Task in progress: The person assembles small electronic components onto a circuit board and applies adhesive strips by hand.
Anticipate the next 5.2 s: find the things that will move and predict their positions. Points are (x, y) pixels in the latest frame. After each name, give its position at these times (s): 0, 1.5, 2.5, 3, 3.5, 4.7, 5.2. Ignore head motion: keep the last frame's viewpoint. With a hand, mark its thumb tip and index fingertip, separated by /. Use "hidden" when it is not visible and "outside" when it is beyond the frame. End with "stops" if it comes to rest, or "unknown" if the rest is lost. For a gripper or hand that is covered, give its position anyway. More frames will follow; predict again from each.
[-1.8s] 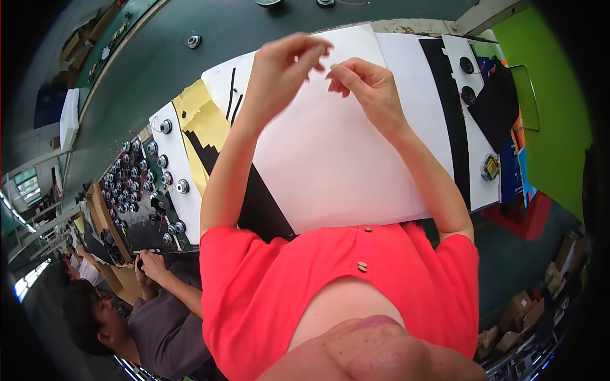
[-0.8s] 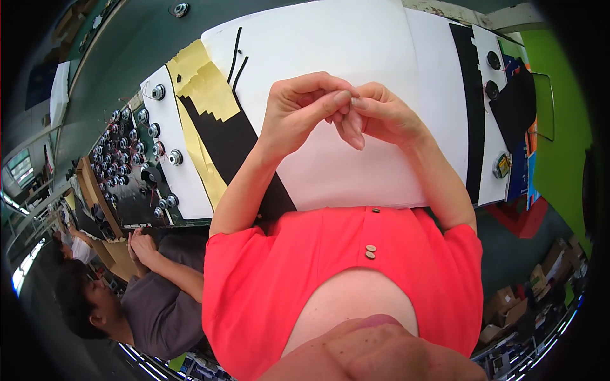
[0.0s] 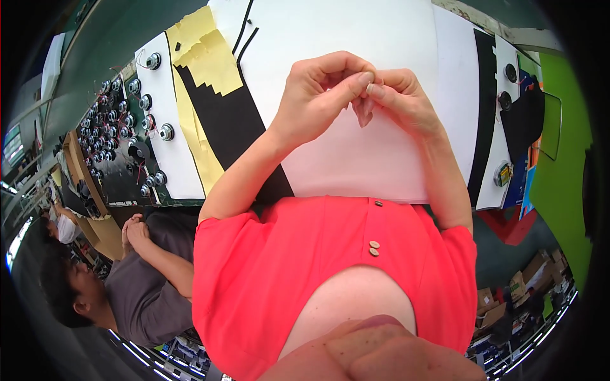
left hand: (366, 78)/(375, 83) (358, 71)/(360, 68) (352, 59)/(350, 55) (343, 50)/(343, 52) (340, 53)/(337, 55) (332, 52)/(336, 57) (334, 56)/(334, 58)
right hand: (371, 87)/(356, 103) (373, 69)/(363, 86) (368, 59)/(361, 93) (360, 60)/(347, 90) (361, 60)/(350, 94) (359, 56)/(349, 92) (357, 56)/(344, 88)

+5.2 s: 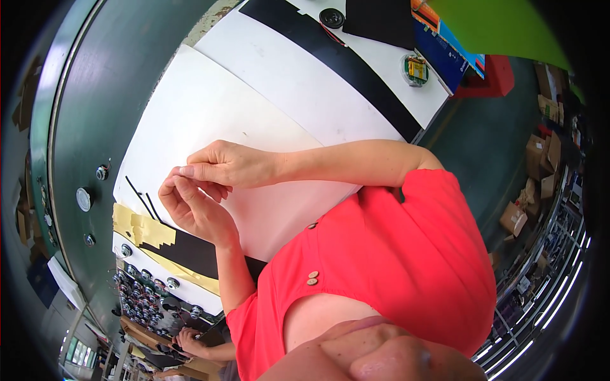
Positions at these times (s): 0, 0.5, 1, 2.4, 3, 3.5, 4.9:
left hand: (180, 182)/(184, 178) (176, 181)/(181, 177) (180, 180)/(185, 179) (185, 172)/(187, 168) (140, 232)/(139, 225) (167, 243)/(163, 241) (106, 54)/(109, 55)
right hand: (185, 171)/(205, 192) (187, 174)/(209, 191) (189, 172)/(207, 191) (196, 161)/(204, 181) (207, 154)/(207, 169) (210, 185)/(215, 192) (235, 244)/(215, 246)

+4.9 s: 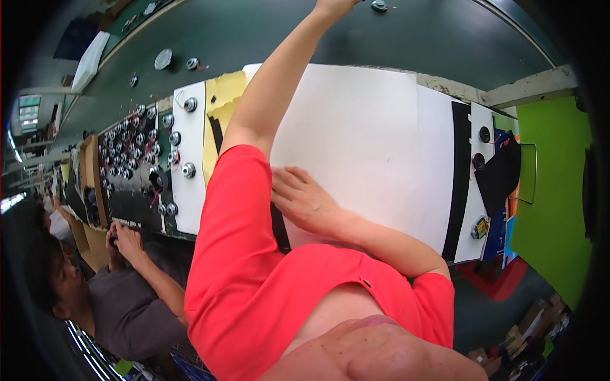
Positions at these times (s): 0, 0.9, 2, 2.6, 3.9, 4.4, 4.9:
left hand: outside/(356, 1) outside outside outside (292, 79)/(311, 90) (319, 154)/(329, 151) (321, 155)/(329, 158)
right hand: (284, 205)/(269, 189) (281, 207)/(266, 194) (280, 197)/(274, 190) (280, 199)/(273, 193) (326, 151)/(313, 151) (335, 154)/(331, 161) (332, 156)/(336, 161)

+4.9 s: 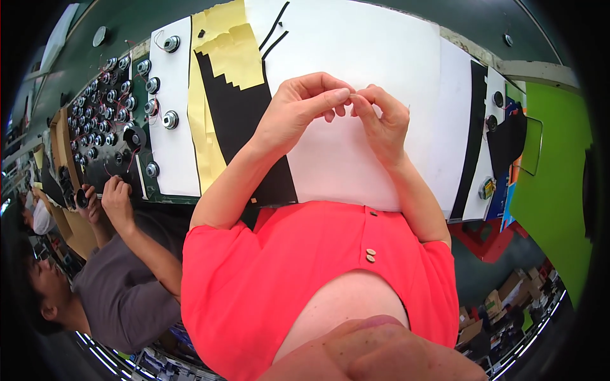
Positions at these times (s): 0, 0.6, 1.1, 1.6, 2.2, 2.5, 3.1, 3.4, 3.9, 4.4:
left hand: (343, 92)/(350, 97) (312, 86)/(320, 82) (329, 74)/(337, 65) (319, 67)/(323, 68) (307, 79)/(314, 72) (308, 81)/(313, 79) (298, 78)/(304, 74) (298, 78)/(300, 74) (307, 83)/(311, 79) (308, 84)/(309, 86)
right hand: (352, 96)/(354, 101) (332, 100)/(335, 102) (339, 81)/(339, 91) (328, 81)/(340, 82) (348, 81)/(342, 76) (353, 91)/(345, 86) (326, 107)/(326, 100) (326, 106)/(333, 105) (326, 108)/(329, 106) (340, 106)/(335, 105)

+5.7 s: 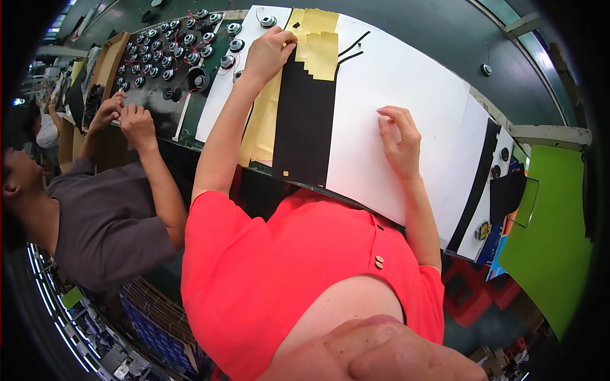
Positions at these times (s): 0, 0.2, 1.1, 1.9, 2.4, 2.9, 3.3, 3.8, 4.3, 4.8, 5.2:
small black adhesive foam pad: (295, 45) (295, 45) (287, 40) (465, 42) hidden hidden hidden hidden hidden hidden hidden
small black adhesive foam pad: hidden hidden hidden hidden hidden hidden (291, 50) (291, 43) (289, 44) (320, 35) (374, 71)
left hand: (294, 46)/(294, 42) (295, 44)/(293, 42) (286, 39)/(282, 38) (465, 37)/(461, 37) (459, 43)/(455, 44) (459, 37)/(452, 33) (312, 27)/(306, 25) (288, 40)/(288, 38) (289, 41)/(287, 38) (315, 35)/(315, 37) (369, 68)/(367, 70)
right hand: (383, 122)/(382, 113) (351, 129)/(349, 113) (313, 137)/(307, 109) (327, 133)/(329, 107) (334, 126)/(333, 115) (333, 133)/(333, 114) (336, 131)/(334, 109) (290, 96)/(289, 72) unknown

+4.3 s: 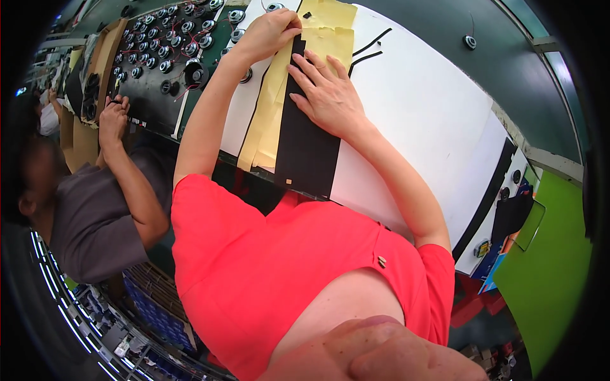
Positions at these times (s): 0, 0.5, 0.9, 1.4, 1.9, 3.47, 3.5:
small black adhesive foam pad: (298, 35) (334, 29) (393, 76) (395, 81) (391, 75) stops
left hand: (298, 30)/(296, 27) (328, 28)/(328, 29) (388, 71)/(384, 72) (388, 75)/(385, 76) (382, 68)/(379, 69) stops

